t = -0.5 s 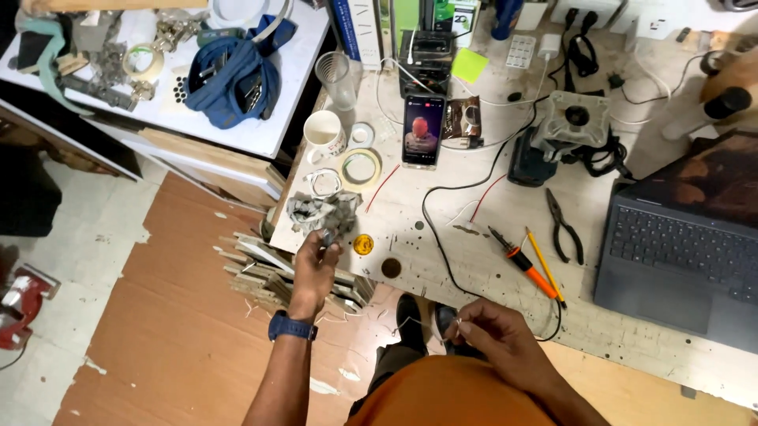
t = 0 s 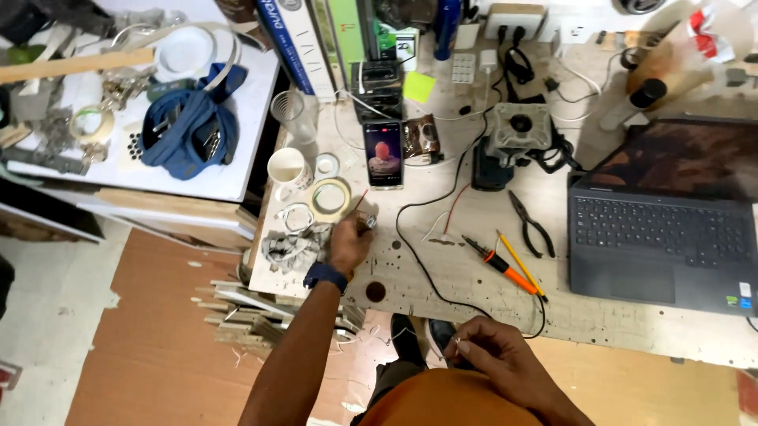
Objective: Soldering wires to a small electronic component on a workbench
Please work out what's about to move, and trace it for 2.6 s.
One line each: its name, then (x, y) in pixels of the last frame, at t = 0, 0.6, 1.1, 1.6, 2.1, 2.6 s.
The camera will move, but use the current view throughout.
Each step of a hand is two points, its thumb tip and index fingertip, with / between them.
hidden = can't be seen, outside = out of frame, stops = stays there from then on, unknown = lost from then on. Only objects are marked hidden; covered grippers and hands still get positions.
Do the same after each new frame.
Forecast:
small component with thin white wire: (457, 343) (448, 330) (425, 369) (448, 419) outside outside
left hand: (373, 234)/(371, 218) (435, 314)/(441, 302) (423, 378)/(414, 351) outside/(431, 404) outside outside
right hand: (460, 343)/(454, 352) (452, 331)/(450, 340) (429, 373)/(429, 373) (455, 421)/(446, 424) outside outside

